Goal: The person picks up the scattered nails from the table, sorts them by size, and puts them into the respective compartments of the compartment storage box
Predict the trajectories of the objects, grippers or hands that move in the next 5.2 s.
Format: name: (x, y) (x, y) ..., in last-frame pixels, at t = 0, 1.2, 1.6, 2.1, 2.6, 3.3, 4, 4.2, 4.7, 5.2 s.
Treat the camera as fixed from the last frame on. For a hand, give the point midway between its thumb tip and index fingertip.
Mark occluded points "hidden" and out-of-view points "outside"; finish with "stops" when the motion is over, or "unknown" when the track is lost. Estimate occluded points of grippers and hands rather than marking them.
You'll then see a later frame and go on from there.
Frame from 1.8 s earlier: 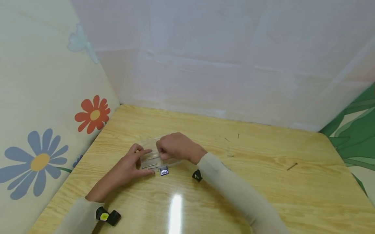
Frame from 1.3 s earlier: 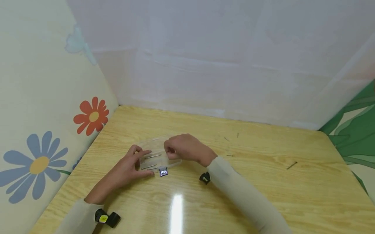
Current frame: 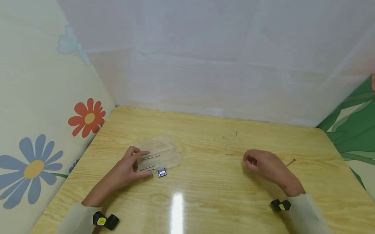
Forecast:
long steel nail: (291, 163) (290, 163) (287, 161) (286, 161) (277, 158) (239, 157) (201, 156) (193, 154) (176, 151) (166, 150)
right hand: (239, 162) (287, 162) (288, 164) (288, 168) (278, 165) (242, 162) (205, 158) (197, 156) (179, 153) (170, 152)

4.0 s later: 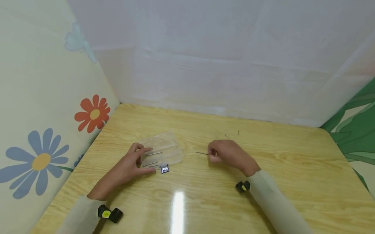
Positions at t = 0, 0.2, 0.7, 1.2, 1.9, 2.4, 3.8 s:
long steel nail: (203, 153) (195, 152) (178, 148) (168, 147) (162, 154) stops
right hand: (207, 156) (198, 154) (182, 150) (173, 149) (176, 150) (190, 152) (228, 154)

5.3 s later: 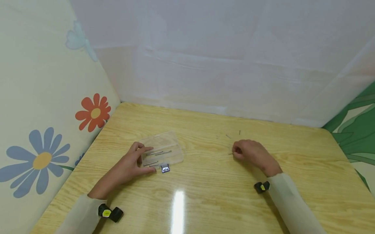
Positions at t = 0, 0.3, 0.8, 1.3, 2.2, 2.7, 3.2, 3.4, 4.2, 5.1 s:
short steel nail: (231, 153) (231, 154) (231, 156) (215, 155) (179, 157) (172, 156) (171, 162) stops
right hand: (228, 154) (230, 155) (229, 157) (215, 157) (181, 158) (173, 158) (175, 157) (179, 155) (215, 140) (220, 137)

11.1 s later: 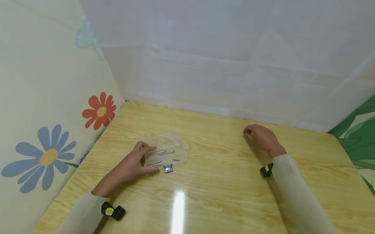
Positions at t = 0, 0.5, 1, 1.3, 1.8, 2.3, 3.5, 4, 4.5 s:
short steel nail: (244, 134) (245, 135) (246, 137) (245, 138) (245, 140) (240, 141) (195, 148) (180, 151) (177, 154)
right hand: (238, 135) (239, 136) (241, 138) (241, 140) (241, 141) (238, 143) (195, 150) (181, 153) (178, 155)

